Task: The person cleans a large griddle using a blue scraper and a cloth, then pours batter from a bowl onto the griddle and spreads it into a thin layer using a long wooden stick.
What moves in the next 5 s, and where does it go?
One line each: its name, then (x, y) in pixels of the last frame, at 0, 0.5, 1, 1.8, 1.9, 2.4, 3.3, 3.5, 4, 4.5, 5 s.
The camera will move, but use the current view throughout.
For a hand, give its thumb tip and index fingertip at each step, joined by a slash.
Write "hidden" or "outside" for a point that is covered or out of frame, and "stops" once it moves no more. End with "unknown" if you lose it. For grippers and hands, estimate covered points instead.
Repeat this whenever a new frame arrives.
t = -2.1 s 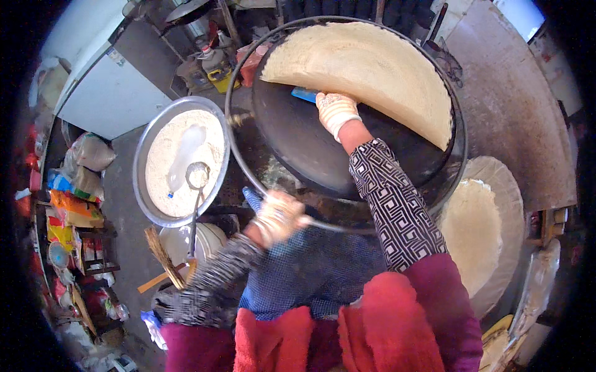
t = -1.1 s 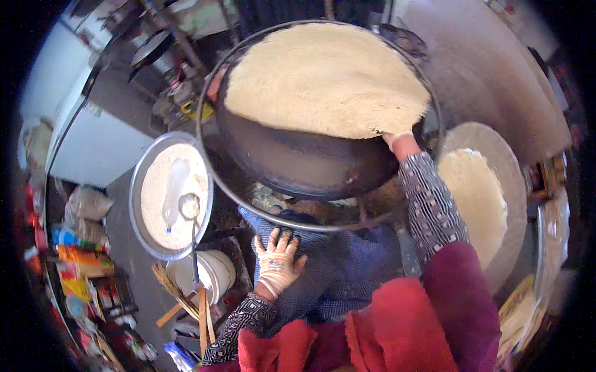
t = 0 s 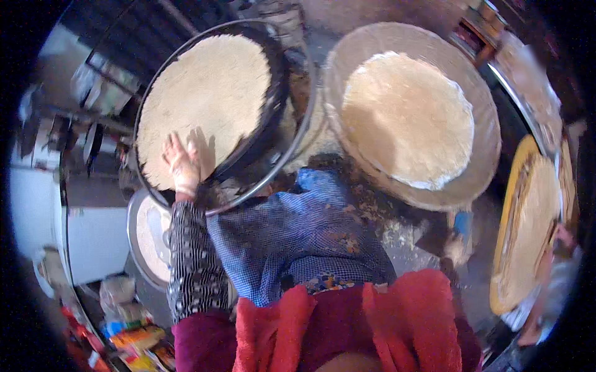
large thin cooked pancake: (202, 104) (219, 106) (283, 102) (408, 100) (416, 108) (402, 117) stops
long wooden spreading stick: (218, 323) (218, 323) (218, 323) (218, 323) (218, 323) (218, 323) (218, 323) (216, 323) (174, 226) (183, 196) (188, 189)
flat wooden stick: hidden hidden hidden hidden hidden hidden (203, 355) (211, 337) (225, 328) stops
metal ladle with blue handle: (180, 256) (180, 256) (180, 256) (180, 256) (180, 256) (180, 256) (180, 256) (180, 256) (180, 261) (185, 241) (178, 231)
left hand: (194, 147)/(173, 132) (227, 146)/(207, 135) (197, 204)/(193, 203) (254, 199)/(239, 194) (245, 203)/(232, 200) (223, 215)/(213, 208) (220, 327)/(209, 320) (242, 346)/(232, 347) (202, 309)/(212, 308) (193, 262)/(194, 259) (190, 259)/(178, 249)
right hand: (452, 233)/(458, 235) (292, 157)/(284, 161) (368, 92)/(363, 89) (398, 118)/(399, 115) (393, 150)/(396, 147) (380, 164)/(385, 160) (234, 320)/(237, 315) (231, 337)/(234, 333) (224, 233)/(224, 204) (235, 247)/(238, 245) (237, 244)/(239, 243)

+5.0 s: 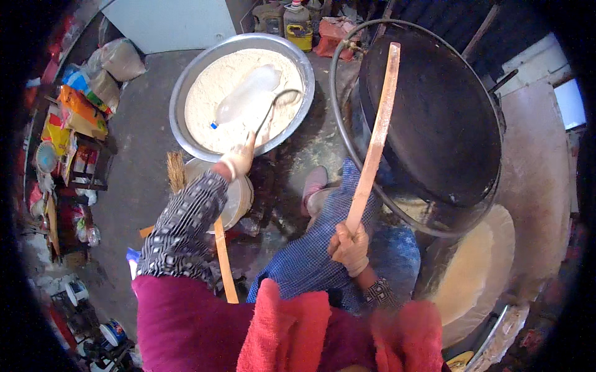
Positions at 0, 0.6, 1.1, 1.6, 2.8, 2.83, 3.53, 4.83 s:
long wooden spreading stick: (377, 144) (370, 142) (464, 184) (475, 190) (455, 164) (451, 161) (434, 157) (470, 175)
metal ladle with blue handle: (266, 116) (272, 143) (228, 131) (436, 128) (231, 144) (233, 142) (244, 159) (244, 159)
left hand: (249, 154)/(250, 130) (256, 181)/(258, 196) (219, 160)/(225, 174) (401, 207)/(412, 170) (230, 177)/(225, 158) (229, 177)/(224, 157) (389, 226)/(398, 204) (385, 218)/(393, 198)
right hand: (339, 227)/(340, 227) (362, 225)/(354, 217) (436, 210)/(437, 212) (442, 210)/(436, 212) (440, 211)/(438, 215) (435, 213)/(433, 217) (440, 209)/(440, 214) (459, 219)/(461, 224)

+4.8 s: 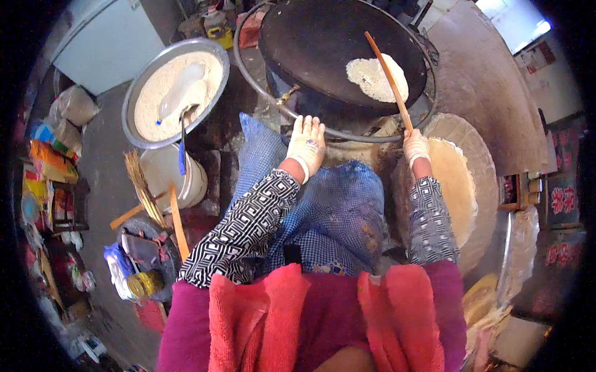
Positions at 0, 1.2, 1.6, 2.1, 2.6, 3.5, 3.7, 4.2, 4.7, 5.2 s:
round black griddle with metal ring: (340, 56) (342, 71) (342, 61) (340, 52) (345, 52) (340, 55) (339, 56) (340, 52) (344, 53) (349, 55)
long wooden spreading stick: (392, 84) (389, 84) (396, 82) (361, 84) (392, 74) (393, 78) (377, 76) (392, 77) (388, 82) (372, 79)
left hand: (317, 143)/(318, 123) (281, 117)/(274, 97) (276, 110)/(267, 95) (307, 139)/(303, 117) (285, 127)/(280, 107) (289, 123)/(285, 104) (282, 114)/(275, 99) (283, 102)/(276, 87) (312, 138)/(311, 117) (286, 128)/(280, 105)

